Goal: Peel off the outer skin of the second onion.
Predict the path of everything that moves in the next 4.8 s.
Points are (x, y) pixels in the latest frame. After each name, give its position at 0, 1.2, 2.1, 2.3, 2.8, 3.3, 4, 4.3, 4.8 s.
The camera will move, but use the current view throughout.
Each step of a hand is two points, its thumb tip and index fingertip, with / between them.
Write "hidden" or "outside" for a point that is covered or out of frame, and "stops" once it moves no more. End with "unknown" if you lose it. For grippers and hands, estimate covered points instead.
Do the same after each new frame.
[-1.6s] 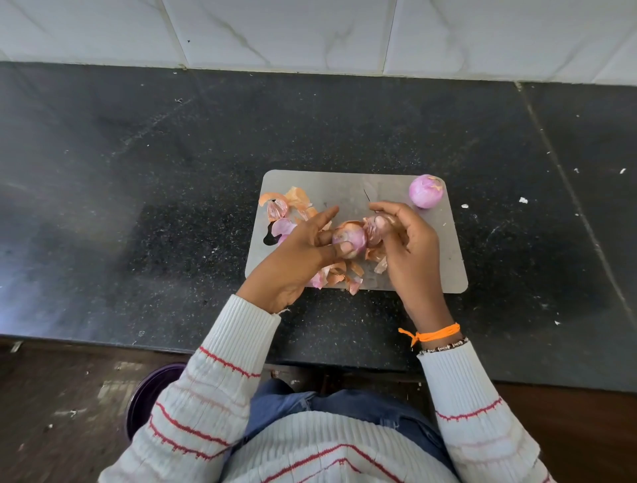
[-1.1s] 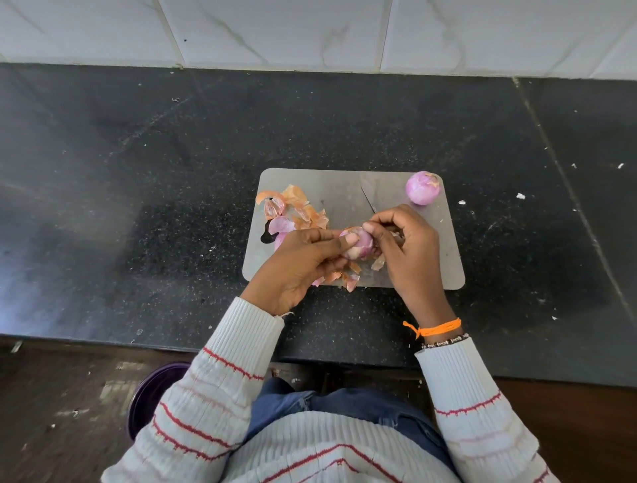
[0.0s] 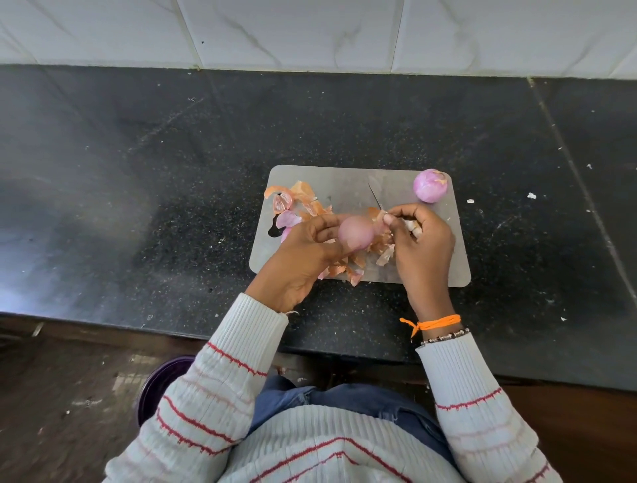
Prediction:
small red onion: (355, 233) (351, 230) (340, 218) (342, 223) (346, 220) (348, 226) stops
left hand: (359, 243)/(361, 221) (359, 237)/(351, 212) (347, 230)/(341, 197) (344, 218)/(348, 216) (341, 210)/(354, 219) (346, 217)/(356, 224) (342, 217)/(347, 223) (344, 222)/(331, 231) (348, 222)/(334, 228)
right hand: (390, 216)/(388, 216) (370, 220)/(366, 216) (379, 218)/(364, 203) (360, 219)/(356, 201) (358, 222)/(356, 200) (361, 225)/(361, 213) (361, 220)/(359, 210) (365, 219)/(361, 216) (363, 222)/(366, 222)

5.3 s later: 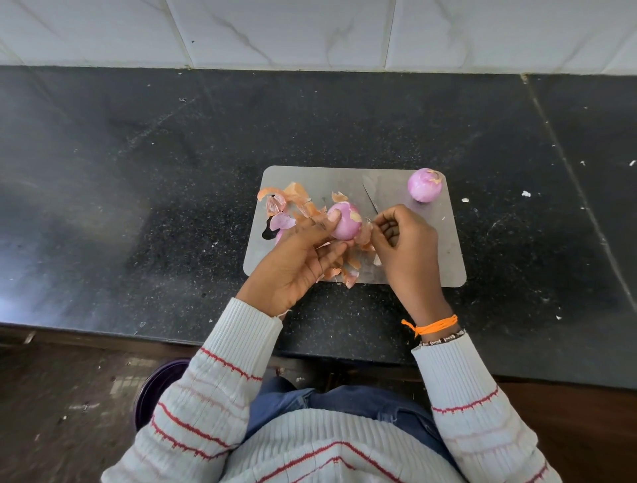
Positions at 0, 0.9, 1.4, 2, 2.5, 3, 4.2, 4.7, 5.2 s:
small red onion: (344, 221) (347, 228) (344, 225) (353, 234) (343, 226) (348, 230) (349, 231) (347, 229) (344, 234)
left hand: (337, 213)/(347, 217) (345, 221)/(349, 221) (342, 218)/(345, 219) (348, 232)/(357, 222) (344, 225)/(350, 208) (350, 235)/(359, 210) (353, 234)/(350, 196) (349, 237)/(347, 188) (344, 231)/(352, 200)
right hand: (371, 225)/(375, 224) (363, 220)/(361, 219) (364, 213)/(363, 217) (375, 215)/(373, 220) (360, 218)/(356, 210) (367, 216)/(372, 204) (361, 216)/(356, 209) (370, 212)/(356, 203) (359, 222)/(357, 221)

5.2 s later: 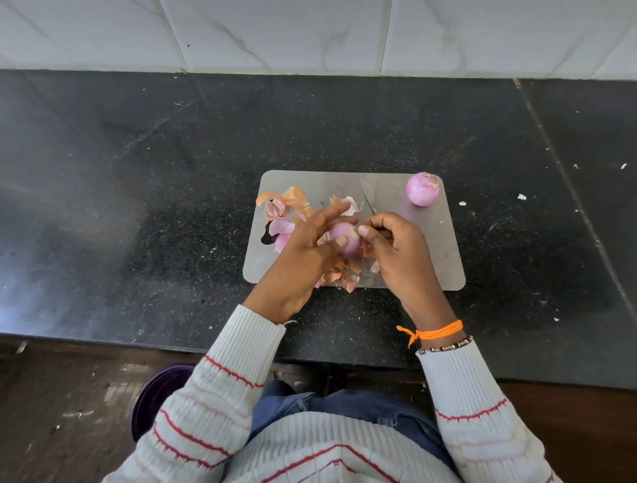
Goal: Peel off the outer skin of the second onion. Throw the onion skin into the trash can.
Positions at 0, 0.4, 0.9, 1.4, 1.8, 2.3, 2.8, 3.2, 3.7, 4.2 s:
small red onion: (344, 239) (325, 229) (346, 228) (427, 217) stops
black-handled knife: (374, 212) (374, 212) (374, 212) (374, 212) (374, 212) (354, 237) (376, 227) (376, 222) stops
bunch of onion skins: (296, 213) (296, 213) (296, 213) (296, 213) (296, 213) (324, 227) (313, 232) (314, 232) (312, 225) (318, 223)
left hand: (344, 236)/(352, 205) (318, 200)/(333, 220) (334, 202)/(352, 229) (377, 221)/(389, 227) (364, 229)/(371, 220) (330, 272)/(323, 227) (321, 246)/(315, 201) (302, 248)/(292, 189) (306, 253)/(299, 180) (315, 247)/(313, 194)
right hand: (359, 227)/(357, 226) (360, 236)/(353, 218) (350, 230)/(346, 205) (406, 229)/(428, 203) (408, 228)/(423, 210) (356, 244)/(357, 233) (375, 233)/(385, 220) (334, 281)/(339, 225) (330, 269)/(356, 198) (317, 260)/(323, 205)

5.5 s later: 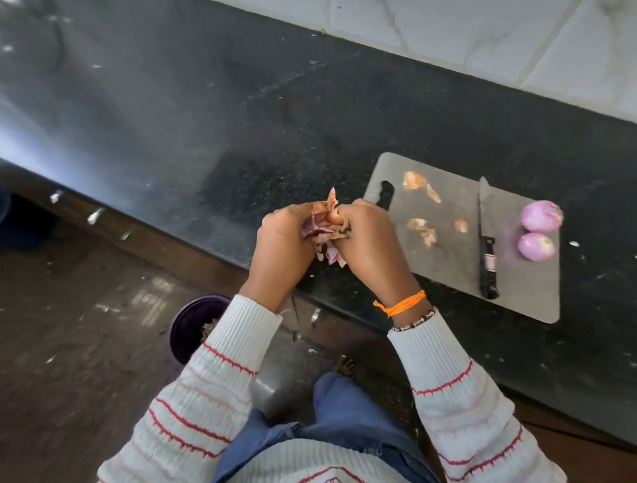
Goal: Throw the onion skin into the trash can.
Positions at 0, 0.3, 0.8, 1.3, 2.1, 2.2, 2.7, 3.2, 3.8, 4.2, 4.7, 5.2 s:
bunch of onion skins: (326, 228) (223, 263) (176, 327) (208, 338) (218, 334) stops
small onion skin scraps: (424, 217) (424, 217) (424, 217) (424, 217) (424, 217) (424, 217) (424, 217) (424, 217) (424, 217) (434, 225) (427, 227) (432, 223)
left hand: (324, 229)/(334, 205) (194, 284)/(197, 255) (130, 344)/(136, 331) (177, 350)/(181, 343) (183, 343)/(183, 333) (177, 341)/(177, 333) (154, 320)/(155, 307) (289, 271)/(298, 258) (417, 233)/(421, 216) (409, 234)/(422, 220) (398, 227)/(417, 214) (404, 233)/(423, 220)
right hand: (334, 227)/(331, 234) (203, 273)/(203, 280) (149, 335)/(143, 338) (186, 341)/(183, 340) (196, 331)/(191, 329) (189, 330)/(183, 329) (164, 315)/(150, 308) (313, 273)/(302, 263) (468, 237)/(458, 216) (454, 216)/(438, 199) (441, 217)/(418, 198) (455, 225)/(440, 199)

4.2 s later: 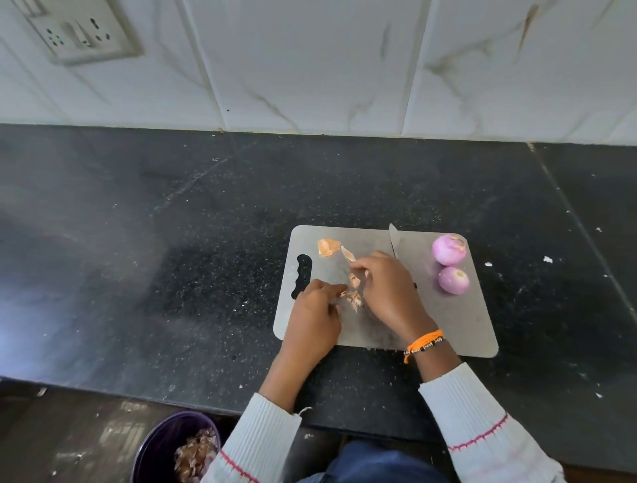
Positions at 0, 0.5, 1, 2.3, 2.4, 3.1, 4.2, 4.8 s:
small onion skin scraps: (352, 290) (348, 292) (349, 287) (352, 297) (350, 293) (348, 297) (353, 297) (352, 308)
left hand: (333, 304)/(343, 285) (319, 301)/(334, 282) (328, 305)/(344, 285) (318, 299)/(334, 285) (312, 298)/(330, 285) (312, 296)/(332, 284) (316, 303)/(338, 294) (318, 310)/(340, 301)
right hand: (370, 273)/(352, 260) (361, 276)/(335, 263) (374, 281)/(354, 259) (361, 294)/(354, 284) (346, 305)/(352, 290) (355, 294)/(343, 292) (366, 328)/(354, 309) (358, 315)/(353, 311)

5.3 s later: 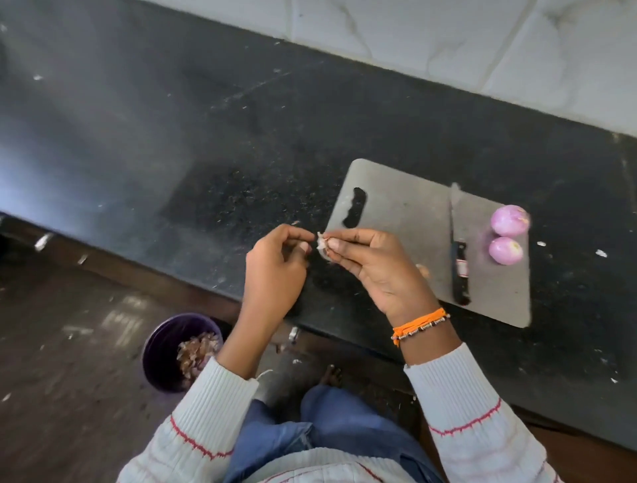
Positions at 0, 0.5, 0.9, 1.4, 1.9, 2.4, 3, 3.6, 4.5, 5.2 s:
small onion skin scraps: (322, 244) (131, 359) (167, 358) (157, 358) hidden hidden hidden hidden hidden hidden
small orange onion skin piece: (422, 271) (422, 271) (422, 271) (422, 271) (422, 271) (422, 271) (420, 268) (400, 259) (398, 254) hidden
left hand: (301, 245)/(314, 236) (118, 381)/(122, 370) (147, 377)/(150, 372) (146, 376)/(148, 368) (107, 338)/(110, 329) (278, 284)/(288, 279) (381, 247)/(393, 246) (370, 253)/(388, 249) (361, 249)/(394, 245) (365, 239)/(388, 236)
right hand: (327, 245)/(323, 235) (140, 357)/(133, 353) (170, 360)/(160, 360) (160, 349)/(153, 353) (105, 328)/(86, 331) (289, 275)/(272, 274) (431, 255)/(423, 250) (419, 253)/(411, 236) (404, 250)/(394, 248) (396, 276)/(395, 274)

